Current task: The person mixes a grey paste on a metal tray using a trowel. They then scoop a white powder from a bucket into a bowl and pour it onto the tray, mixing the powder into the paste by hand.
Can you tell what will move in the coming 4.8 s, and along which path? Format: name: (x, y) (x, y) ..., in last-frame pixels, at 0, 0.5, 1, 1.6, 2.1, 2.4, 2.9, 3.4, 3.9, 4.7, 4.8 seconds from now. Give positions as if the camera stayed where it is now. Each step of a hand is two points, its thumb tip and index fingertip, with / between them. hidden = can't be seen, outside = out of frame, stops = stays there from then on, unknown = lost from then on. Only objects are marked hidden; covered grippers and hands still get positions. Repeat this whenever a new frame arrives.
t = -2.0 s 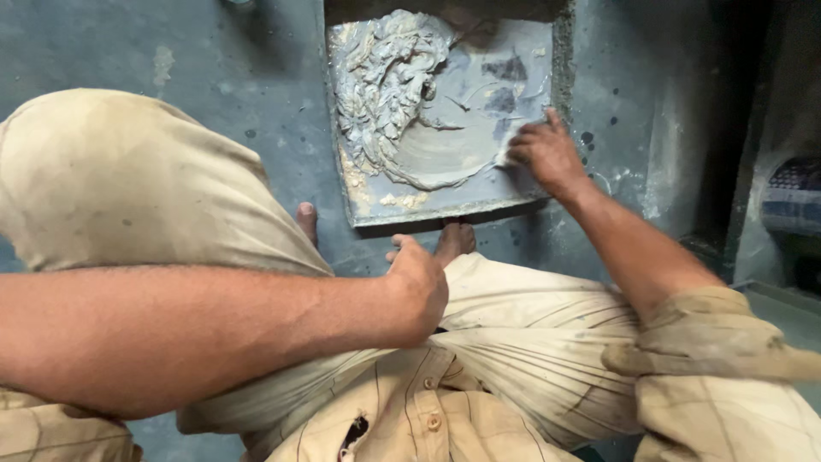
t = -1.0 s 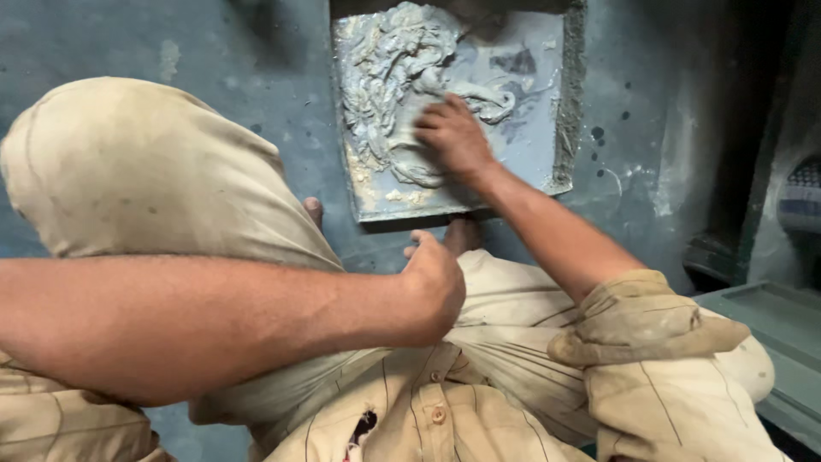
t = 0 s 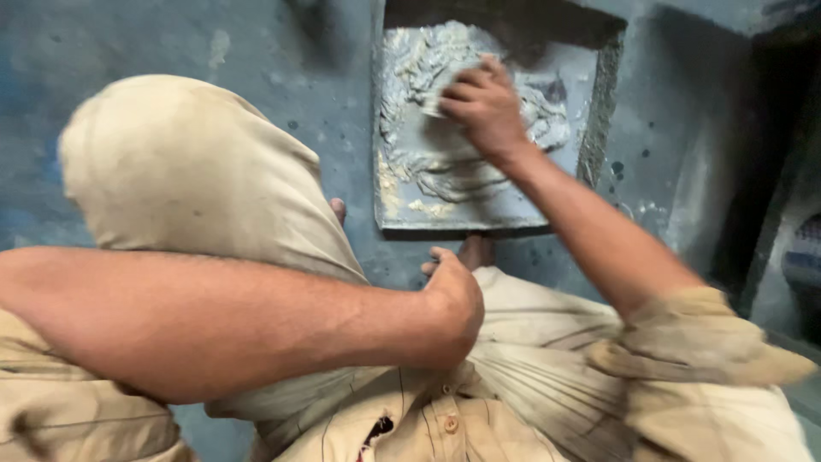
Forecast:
small flat metal trowel: (443, 91) (516, 121) (436, 166) (446, 150) (436, 129) (435, 84) (460, 142) (448, 151) (462, 113) (553, 141) (583, 118)
left hand: (434, 353)/(437, 319) (429, 362)/(434, 320) (432, 341)/(438, 310) (428, 334)/(436, 307) (439, 319)/(440, 299) (435, 326)/(438, 299) (436, 330)/(440, 307) (438, 335)/(441, 303) (440, 338)/(446, 308) (425, 349)/(428, 313) (425, 345)/(427, 311)
right hand: (445, 105)/(441, 106) (520, 117)/(511, 102) (451, 163)/(430, 146) (465, 151)/(442, 139) (446, 125)/(428, 112) (450, 80)/(429, 70) (470, 130)/(454, 125) (453, 147)/(440, 141) (456, 130)/(445, 129) (579, 136)/(560, 131) (586, 128)/(575, 119)

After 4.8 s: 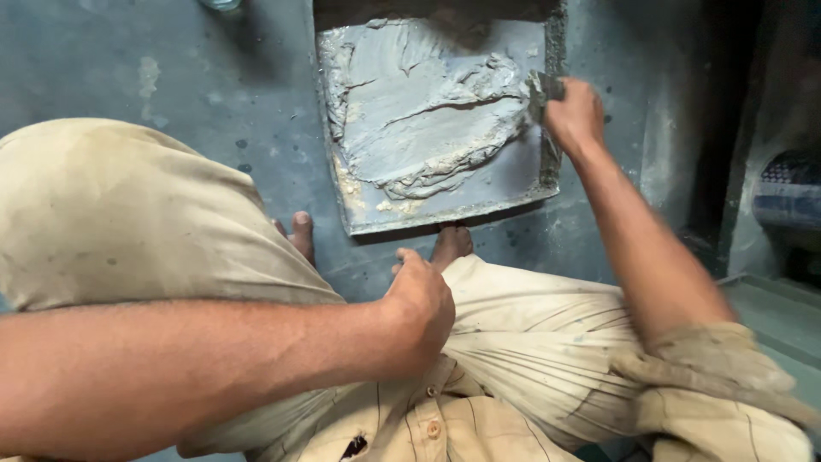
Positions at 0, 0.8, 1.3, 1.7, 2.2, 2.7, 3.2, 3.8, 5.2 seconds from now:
small flat metal trowel: (543, 92) (413, 82) (480, 70) (537, 84) (515, 88) (485, 79) (481, 114) (439, 118) (460, 113)
left hand: (417, 345)/(414, 310) (415, 335)/(411, 303) (410, 337)/(408, 304) (414, 336)/(410, 300) (412, 332)/(410, 303) (414, 328)/(414, 295) (409, 341)/(408, 313) stops
right hand: (547, 102)/(535, 94) (405, 93)/(407, 88) (458, 66)/(468, 65) (523, 85)/(524, 90) (505, 95)/(507, 83) (471, 95)/(474, 100) (469, 121)/(475, 124) (442, 110)/(443, 116) (475, 99)/(466, 94)

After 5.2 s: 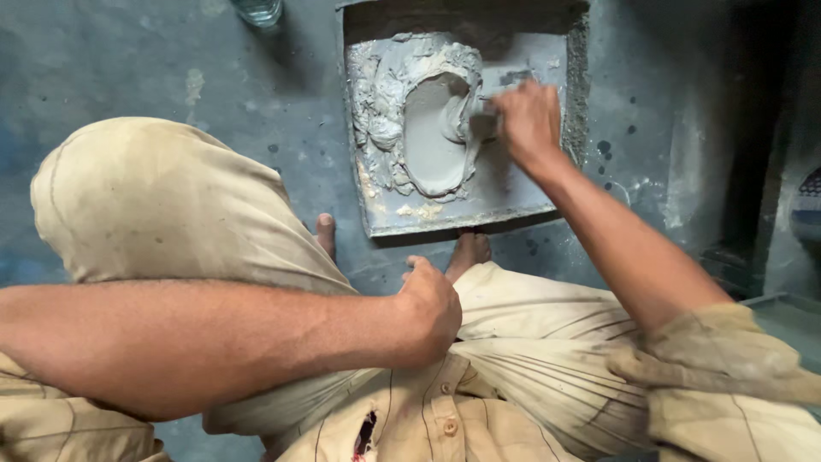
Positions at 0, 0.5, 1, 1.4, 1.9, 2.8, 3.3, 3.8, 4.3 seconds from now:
small flat metal trowel: (482, 122) (463, 78) (467, 39) (480, 38) (408, 46) (469, 77) (398, 84) (392, 89) (377, 120)
left hand: (422, 340)/(422, 311) (427, 330)/(425, 306) (426, 343)/(425, 315) (433, 337)/(435, 307) (435, 331)/(434, 306) (438, 325)/(441, 305) (447, 333)/(447, 305) (443, 337)/(444, 307) (441, 338)/(442, 310)
right hand: (498, 109)/(489, 103) (471, 89)/(461, 77) (471, 62)/(463, 44) (485, 42)/(492, 36) (425, 55)/(408, 42) (467, 96)/(461, 95) (400, 104)/(393, 102) (395, 109)/(391, 108) (389, 155)/(382, 151)

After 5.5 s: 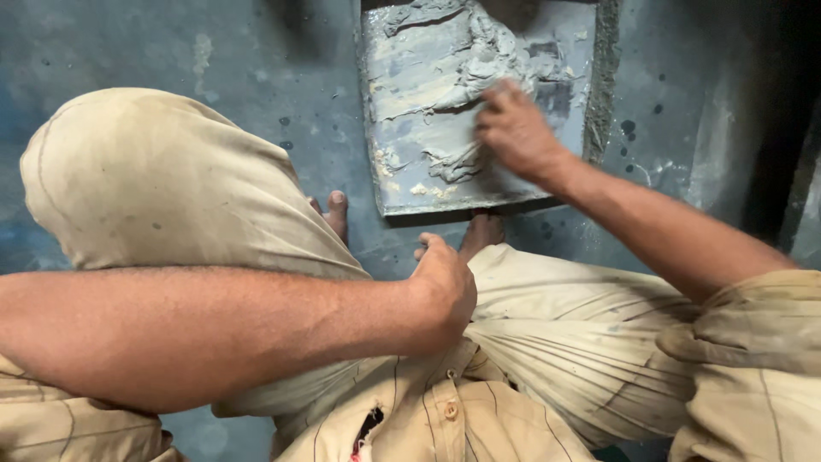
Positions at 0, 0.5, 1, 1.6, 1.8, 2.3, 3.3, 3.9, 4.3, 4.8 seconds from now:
small flat metal trowel: (482, 108) (491, 54) (421, 87) (406, 92) (466, 50) (437, 45) (443, 69) (459, 57) (460, 86) (538, 77)
left hand: (433, 328)/(437, 292) (422, 320)/(423, 288) (436, 317)/(435, 288) (445, 318)/(443, 289) (444, 319)/(442, 289) (440, 314)/(439, 284) (432, 304)/(432, 280) (442, 299)/(441, 278) (427, 312)/(429, 288) (434, 314)/(434, 284)
right hand: (483, 136)/(478, 141) (487, 91)/(484, 97) (431, 87)/(428, 80) (418, 96)/(411, 86) (476, 56)/(475, 45) (444, 45)/(445, 37) (444, 85)/(443, 82) (457, 61)/(461, 59) (461, 87)/(466, 92) (533, 85)/(538, 88)

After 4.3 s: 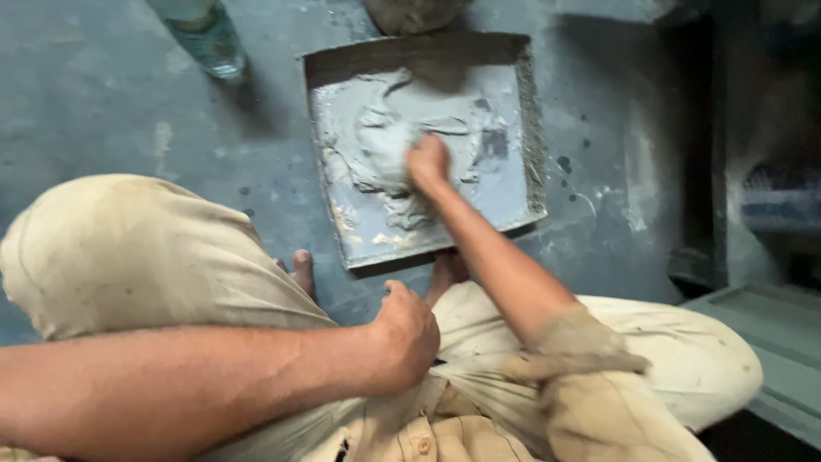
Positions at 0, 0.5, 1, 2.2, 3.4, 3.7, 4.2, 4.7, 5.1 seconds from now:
small flat metal trowel: (413, 140) (482, 126) (388, 183) (515, 141) (404, 189) (435, 135) (443, 193) (397, 193) (406, 188)
left hand: (406, 360)/(406, 334) (412, 360)/(410, 330) (413, 363)/(411, 339) (401, 377)/(402, 341) (413, 384)/(415, 351) (409, 370)/(411, 342) (414, 367)/(412, 336) stops
right hand: (414, 141)/(419, 145) (479, 133)/(484, 135) (409, 196)/(390, 184) (521, 153)/(516, 146) (415, 172)/(418, 170) (442, 118)/(434, 109) (452, 195)/(443, 184) (406, 196)/(405, 188) (418, 195)/(409, 179)

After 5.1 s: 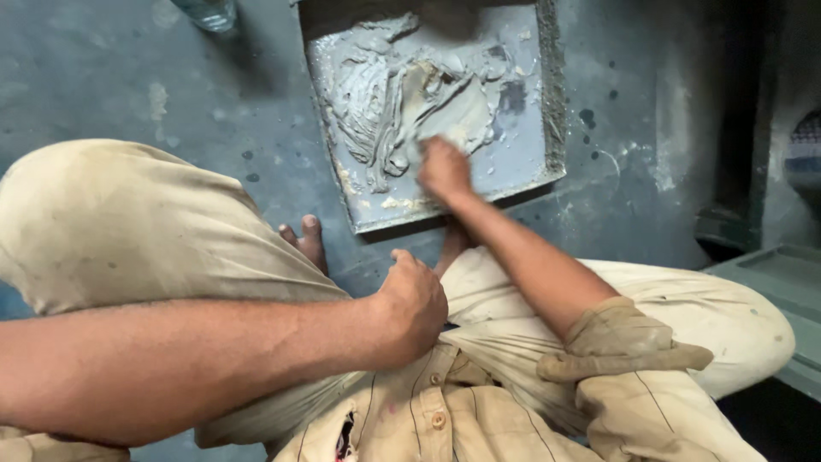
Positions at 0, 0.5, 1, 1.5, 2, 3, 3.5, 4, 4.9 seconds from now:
small flat metal trowel: (417, 149) (417, 121) (511, 104) (514, 144) (412, 112) (450, 117) (482, 68) (521, 56) (489, 110)
right hand: (430, 156)/(421, 139) (412, 131)/(416, 115) (502, 124)/(506, 122) (524, 133)/(527, 133) (420, 103)/(426, 101) (450, 109)/(456, 106) (484, 72)/(486, 69) (522, 61)/(525, 58) (490, 126)/(485, 123)

